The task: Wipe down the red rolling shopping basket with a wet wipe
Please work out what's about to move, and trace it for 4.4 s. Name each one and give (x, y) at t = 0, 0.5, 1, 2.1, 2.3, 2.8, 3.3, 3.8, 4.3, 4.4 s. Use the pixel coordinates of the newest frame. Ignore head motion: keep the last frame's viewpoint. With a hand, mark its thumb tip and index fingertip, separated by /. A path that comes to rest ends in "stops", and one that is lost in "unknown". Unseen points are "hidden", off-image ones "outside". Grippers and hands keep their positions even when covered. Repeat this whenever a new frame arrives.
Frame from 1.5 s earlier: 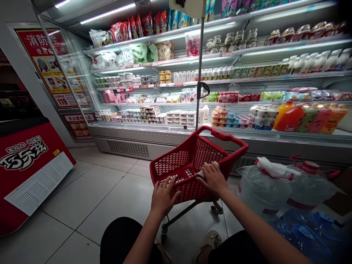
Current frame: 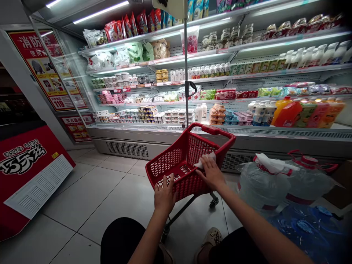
red rolling shopping basket: (187, 164) (187, 163) (184, 164) (186, 162) (185, 161) (186, 159) (182, 160) (176, 161) (169, 163) (167, 164)
white wet wipe: (205, 161) (198, 164) (194, 175) (201, 183) (205, 179) (200, 184) (209, 180) (205, 178) (202, 171) (203, 170)
left hand: (174, 191)/(173, 174) (179, 195)/(182, 175) (189, 204)/(189, 182) (183, 198)/(186, 178) (177, 189)/(181, 172) (185, 193)/(185, 174) (181, 181)/(188, 164) (185, 183)/(187, 166) (170, 179)/(174, 163) (172, 182)/(174, 165)
right hand: (197, 171)/(200, 157) (195, 176)/(195, 159) (188, 192)/(188, 173) (188, 202)/(190, 182) (197, 196)/(199, 178) (184, 202)/(185, 183) (197, 193)/(203, 176) (186, 191)/(192, 172) (198, 183)/(198, 170) (198, 183)/(201, 170)

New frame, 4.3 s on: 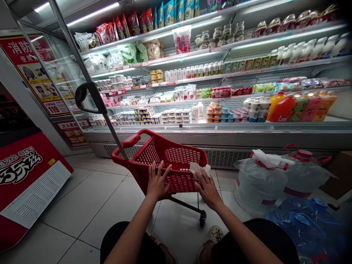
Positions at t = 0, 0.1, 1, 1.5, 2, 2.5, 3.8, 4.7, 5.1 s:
white wet wipe: (200, 171) (200, 170) (182, 168) (174, 169) (174, 171) (154, 171) (177, 170) (199, 181) (203, 170)
left hand: (168, 180)/(170, 164) (170, 183)/(171, 166) (166, 182)/(168, 164) (159, 180)/(158, 164) (151, 182)/(152, 166) (147, 180)/(149, 163) (151, 182)/(155, 167) (167, 186)/(168, 168) (172, 191)/(177, 173)
right hand: (196, 183)/(195, 170) (195, 182)/(198, 169) (178, 182)/(177, 168) (170, 178)/(166, 167) (170, 181)/(166, 169) (153, 184)/(146, 171) (173, 182)/(172, 168) (200, 195)/(198, 179) (205, 174)/(200, 167)

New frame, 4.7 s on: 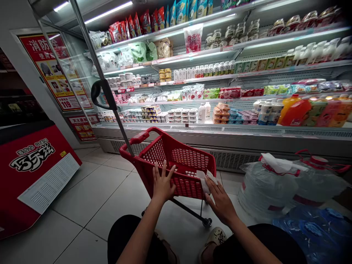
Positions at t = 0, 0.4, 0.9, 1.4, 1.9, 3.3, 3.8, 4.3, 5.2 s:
red rolling shopping basket: (172, 165) (169, 166) (167, 162) (167, 164) (166, 166) (178, 161) (179, 164) (177, 168) (184, 162)
white wet wipe: (206, 180) (210, 170) (200, 178) (196, 185) (203, 172) (211, 177) (197, 189) (193, 171) (185, 178)
left hand: (173, 184)/(176, 165) (179, 189)/(184, 171) (177, 180)/(177, 165) (192, 191)/(191, 174) (189, 190)/(189, 175) (186, 194)/(188, 178) (195, 202)/(191, 183) (179, 206)/(179, 188) (184, 196)/(176, 176)
right hand: (207, 195)/(206, 178) (212, 175)/(207, 167) (202, 190)/(199, 176) (201, 198)/(192, 184) (207, 181)/(200, 172) (210, 191)/(206, 177) (200, 205)/(188, 190) (198, 180)/(189, 173) (191, 187)/(181, 177)

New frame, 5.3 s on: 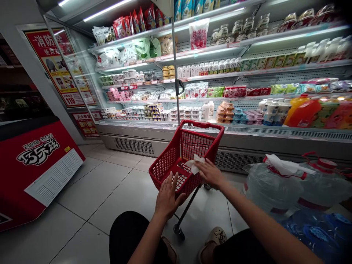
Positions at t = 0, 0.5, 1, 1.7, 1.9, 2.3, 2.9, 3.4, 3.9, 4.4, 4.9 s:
white wet wipe: (195, 164) (188, 173) (207, 158) (219, 150) (205, 159) (219, 151) (217, 154) (201, 164) (211, 158) (211, 157) (185, 177)
left hand: (185, 193)/(178, 174) (183, 186)/(177, 170) (181, 186)/(177, 170) (180, 186)/(177, 171) (188, 184)/(184, 168) (187, 184)/(186, 169) (193, 182)/(192, 166) (195, 184)/(191, 166) (175, 188)/(172, 173) (173, 194)/(173, 178) (179, 193)/(172, 175)
right hand: (200, 172)/(192, 163) (194, 187)/(185, 173) (207, 170)/(204, 157) (220, 158)/(217, 148) (205, 171)/(201, 159) (220, 159)/(216, 149) (220, 164)/(215, 153) (200, 175)/(195, 164) (209, 169)/(206, 158) (212, 166)/(208, 156) (190, 192)/(182, 178)

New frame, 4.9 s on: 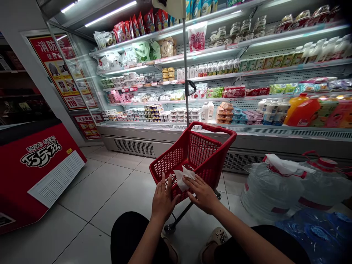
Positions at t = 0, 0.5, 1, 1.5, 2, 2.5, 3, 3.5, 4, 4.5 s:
red rolling shopping basket: (191, 162) (197, 160) (198, 160) (201, 160) (199, 162) (197, 161) (189, 162) (185, 163) (183, 163) (183, 165)
white wet wipe: (184, 177) (197, 174) (192, 181) (208, 183) (205, 183) (202, 183) (215, 178) (204, 188) (219, 178) (217, 179)
left hand: (178, 193)/(171, 176) (190, 200)/(186, 178) (180, 185)/(180, 170) (195, 194)/(195, 176) (192, 190)/(194, 172) (201, 200)/(206, 181) (192, 197)/(197, 176) (193, 199)/(197, 178) (193, 200)/(199, 180) (194, 201)/(200, 182)
right hand: (189, 192)/(181, 178) (195, 188)/(190, 174) (196, 195)/(190, 179) (196, 206)/(197, 186) (203, 206)/(197, 189) (201, 211)/(198, 188) (212, 194)/(212, 177) (199, 213)/(195, 192) (208, 197)/(206, 182) (212, 193)/(210, 179)

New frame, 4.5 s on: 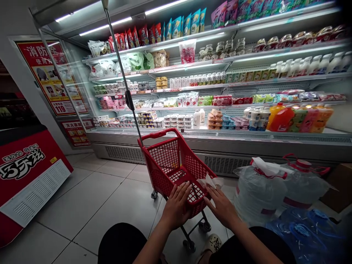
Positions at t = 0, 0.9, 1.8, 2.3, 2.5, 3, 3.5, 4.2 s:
white wet wipe: (210, 183) (196, 198) (201, 190) (197, 195) (202, 191) (202, 185) (199, 180) (203, 171)
left hand: (187, 207)/(192, 187) (188, 204)/(197, 191) (184, 191)/(185, 177) (189, 190)/(189, 175) (192, 190)/(191, 174) (192, 193)/(190, 174) (183, 190)/(181, 171) (171, 184)/(174, 170)
right hand: (204, 198)/(203, 184) (199, 228)/(183, 212) (202, 209)/(196, 194) (195, 220)/(194, 196) (200, 216)/(200, 192) (196, 209)/(200, 186) (188, 197)/(194, 179) (195, 180)/(199, 170)

